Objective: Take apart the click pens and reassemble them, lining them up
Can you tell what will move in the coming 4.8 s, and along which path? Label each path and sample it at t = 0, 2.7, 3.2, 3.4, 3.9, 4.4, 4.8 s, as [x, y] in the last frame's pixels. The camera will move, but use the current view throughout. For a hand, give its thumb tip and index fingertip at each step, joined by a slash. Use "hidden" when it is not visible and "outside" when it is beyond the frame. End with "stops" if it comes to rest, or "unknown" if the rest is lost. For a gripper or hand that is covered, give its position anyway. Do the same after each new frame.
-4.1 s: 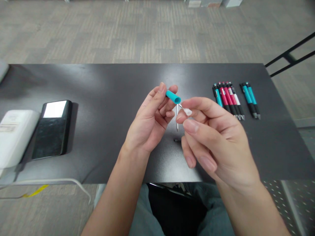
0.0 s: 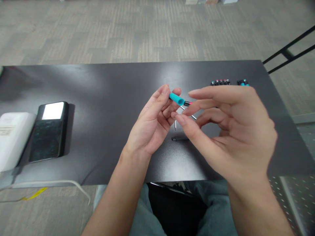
teal pen barrel: [176, 98] [177, 98] [178, 99] [177, 99] [167, 93] [158, 86] [159, 91]
white ink refill: [192, 116] hidden hidden hidden [200, 108] [184, 113] [177, 117]
left hand: [157, 79]/[164, 80] [173, 85]/[166, 80] [189, 88]/[165, 88] [188, 88]/[165, 89] [177, 79]/[164, 89] [181, 87]/[169, 91] [188, 99]/[176, 104]

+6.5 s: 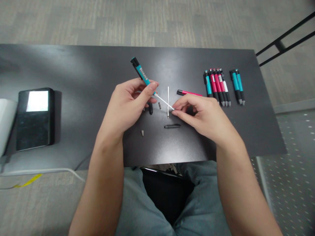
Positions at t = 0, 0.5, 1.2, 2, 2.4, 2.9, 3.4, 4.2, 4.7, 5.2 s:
teal pen barrel: [143, 75] [142, 75] [140, 75] [142, 77] [141, 75] [150, 80] [161, 83] [156, 84] [189, 84] [179, 114]
small white plastic click cam: hidden hidden [164, 96] [177, 101] [177, 101] [177, 101] [177, 101] [177, 101] [177, 101] hidden
white ink refill: [165, 102] [168, 104] [177, 104] [194, 108] [190, 104] [186, 105] [197, 112] stops
left hand: [165, 81]/[156, 89] [166, 79]/[156, 88] [160, 79]/[155, 87] [161, 79]/[149, 81] [161, 78]/[154, 84] [163, 80]/[147, 70] [166, 69]/[159, 79] [176, 78]/[153, 74] [187, 94]/[173, 88] [187, 108]/[179, 106]
right hand: [172, 115]/[173, 114] [175, 113]/[175, 115] [184, 112]/[184, 113] [198, 115]/[201, 114] [191, 112]/[196, 111] [189, 110]/[193, 109] [166, 100]/[168, 85] [171, 95]/[171, 97] [198, 86]/[197, 80] [178, 117]/[176, 114]

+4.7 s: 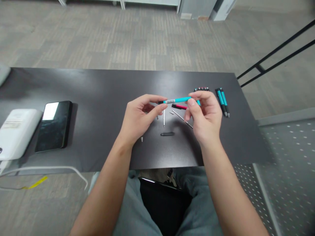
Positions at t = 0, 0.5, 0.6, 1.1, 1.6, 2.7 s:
teal pen barrel: [178, 100] [170, 123] [172, 122] [178, 120] [178, 121] [179, 123]
left hand: [176, 108]/[167, 103] [177, 119]/[172, 117] [174, 117]/[173, 118] [178, 113]/[171, 117] [177, 113]/[168, 116] [185, 116]/[167, 118]
right hand: [184, 102]/[185, 97] [168, 125]/[166, 123] [169, 124]/[164, 122] [168, 126]/[166, 115] [165, 127]/[164, 118] [163, 130]/[164, 119]

